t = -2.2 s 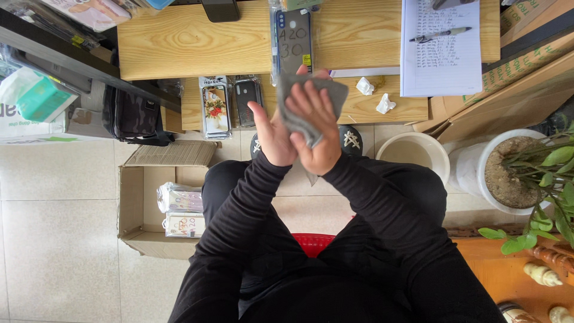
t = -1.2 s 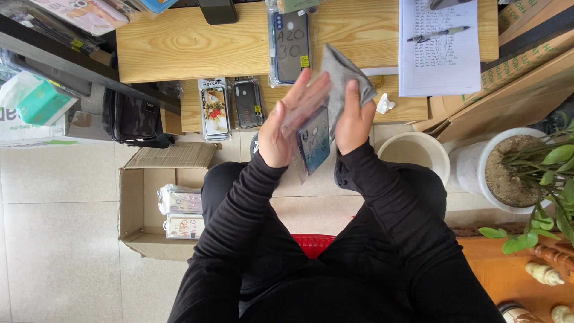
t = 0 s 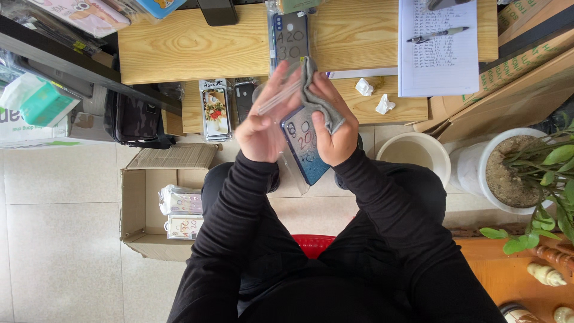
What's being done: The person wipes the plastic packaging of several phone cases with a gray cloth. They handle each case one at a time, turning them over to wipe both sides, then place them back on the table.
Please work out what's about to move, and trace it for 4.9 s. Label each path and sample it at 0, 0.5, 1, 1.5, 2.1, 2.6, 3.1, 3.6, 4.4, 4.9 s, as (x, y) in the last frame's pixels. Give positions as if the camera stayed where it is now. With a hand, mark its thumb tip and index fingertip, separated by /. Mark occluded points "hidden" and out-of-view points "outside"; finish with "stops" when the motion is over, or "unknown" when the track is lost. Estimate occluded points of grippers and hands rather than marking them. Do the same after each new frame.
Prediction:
gray cleaning cloth: (319, 97) (337, 89) (292, 113) (314, 92) (284, 128) (328, 102) (312, 110) (297, 131) (301, 103) (321, 81)
blue glitter phone case in clear zip bag: (300, 139) (302, 125) (287, 107) (309, 103) (273, 90) (263, 94) (281, 97) (241, 83) (296, 98) (319, 75)
left hand: (273, 129)/(287, 67) (270, 92)/(289, 68) (245, 80)/(286, 57) (281, 98)/(311, 85) (245, 81)/(251, 46) (236, 79)/(249, 53) (253, 84)/(267, 57) (198, 66)/(208, 41) (245, 85)/(297, 63) (293, 105)/(318, 92)
right hand: (317, 116)/(312, 90) (344, 106)/(327, 77) (283, 153)/(270, 122) (299, 127)/(291, 94) (278, 165)/(262, 141) (359, 98)/(341, 87) (300, 117)/(305, 88) (301, 130)/(298, 142) (281, 147)/(272, 108) (304, 117)/(300, 75)

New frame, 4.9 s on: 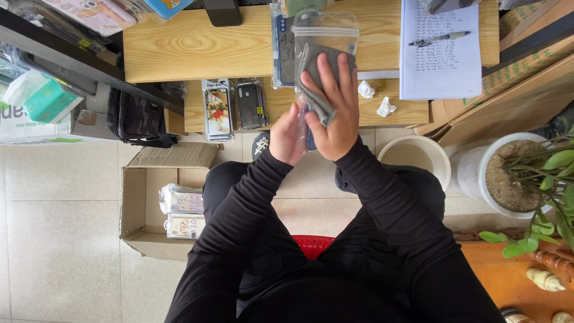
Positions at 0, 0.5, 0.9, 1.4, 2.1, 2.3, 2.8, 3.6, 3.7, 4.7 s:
gray cleaning cloth: (323, 83) (285, 123) (292, 139) (327, 81) (298, 119) (298, 122) (305, 130) (338, 97) (328, 105) (309, 105)
blue glitter phone case in clear zip bag: (321, 76) (266, 61) (231, 56) (322, 97) (283, 80) (267, 72) (243, 63) (303, 98) (291, 92) (300, 78)
left hand: (294, 106)/(320, 94) (244, 87)/(263, 68) (216, 69)/(223, 48) (324, 123)/(314, 76) (269, 85)/(264, 58) (243, 74)/(236, 47) (207, 70)/(188, 46) (284, 85)/(288, 65) (267, 79)/(271, 58) (264, 80)/(302, 70)
right hand: (305, 117)/(302, 76) (271, 163)/(260, 132) (304, 136)/(296, 134) (321, 122)/(308, 76) (285, 160)/(272, 136) (283, 162)/(272, 140) (322, 106)/(328, 135) (331, 93)/(319, 92) (322, 104)/(310, 109) (289, 150)/(278, 114)

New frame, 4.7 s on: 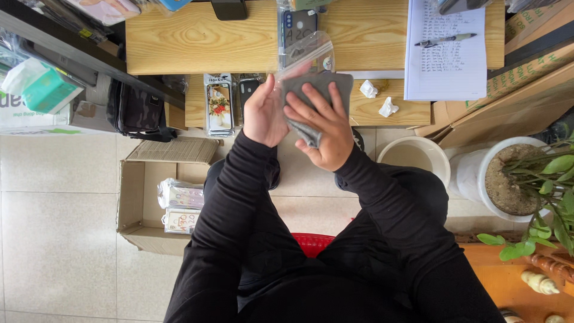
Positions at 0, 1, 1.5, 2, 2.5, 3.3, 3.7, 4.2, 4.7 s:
gray cleaning cloth: (316, 103) (305, 110) (308, 118) (329, 112) (337, 100) (312, 120) (338, 108) (346, 100) (309, 128)
blue glitter phone case in clear zip bag: (307, 76) (279, 70) (262, 60) (284, 64) (270, 54) (256, 56) (275, 64) (287, 71) (258, 60)
left hand: (271, 77)/(309, 68) (232, 61)/(251, 37) (202, 58)/(217, 36) (219, 67)/(235, 37) (293, 87)/(289, 79) (282, 85)/(274, 76) (304, 95)/(298, 87) (310, 101)/(306, 94) (282, 90)/(274, 81)
right hand: (294, 148)/(284, 111) (291, 143)/(282, 130) (301, 131)/(296, 120) (344, 90)/(339, 90) (358, 90)/(342, 81) (330, 129)/(322, 124) (347, 104)/(339, 79) (359, 100)/(351, 83) (333, 111)/(323, 112)

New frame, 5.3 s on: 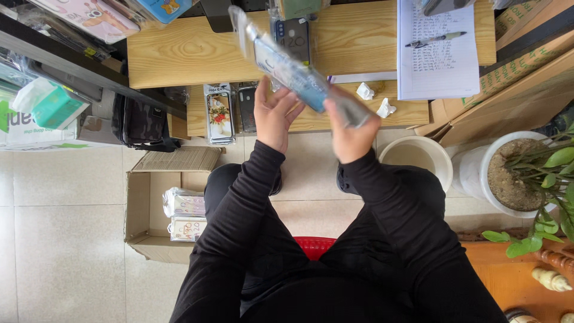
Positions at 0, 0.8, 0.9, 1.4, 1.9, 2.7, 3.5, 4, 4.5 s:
gray cleaning cloth: (348, 108) (326, 89) (332, 86) (371, 73) (294, 122) (350, 80) (301, 104) (324, 112) (336, 104)
blue glitter phone case in clear zip bag: (289, 70) (316, 104) (321, 113) (323, 115) (289, 80) (337, 132) (252, 76) (264, 77) (255, 69)
left hand: (295, 97)/(267, 82) (294, 107)/(328, 102) (304, 115)/(332, 108) (327, 137)/(331, 96) (261, 96)/(287, 91) (337, 143)/(341, 103) (233, 78)/(237, 63) (245, 73)/(271, 63) (274, 100)/(256, 71)
right hand: (331, 102)/(328, 103) (306, 131)/(305, 88) (315, 124)/(314, 83) (387, 85)/(384, 70) (277, 162)/(274, 118) (355, 92)/(341, 62) (304, 128)/(297, 102) (358, 103)/(345, 103) (363, 106)/(351, 104)

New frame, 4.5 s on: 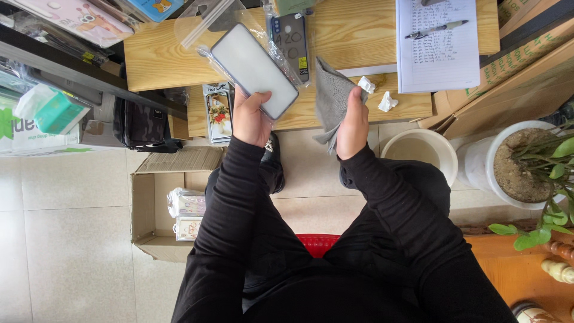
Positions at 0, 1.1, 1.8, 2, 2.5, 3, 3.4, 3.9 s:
gray cleaning cloth: (335, 100) (366, 65) (305, 104) (312, 83) (370, 67) (290, 118) (323, 85) (313, 101)
blue glitter phone case in clear zip bag: (251, 68) (315, 95) (291, 64) (309, 85) (322, 99) (293, 67) (324, 77) (314, 98)
left hand: (271, 98)/(252, 70) (306, 129)/(316, 111) (277, 90)/(301, 80) (295, 104)/(311, 89) (299, 106)/(323, 106) (250, 82)/(284, 73) (293, 107)/(320, 94) (287, 109)/(308, 93)
right hand: (362, 102)/(350, 100) (377, 68)/(367, 68) (292, 133)/(283, 99) (313, 113)/(309, 75) (388, 66)/(378, 53) (273, 157)/(265, 119) (298, 120)/(304, 75) (299, 145)/(290, 100)

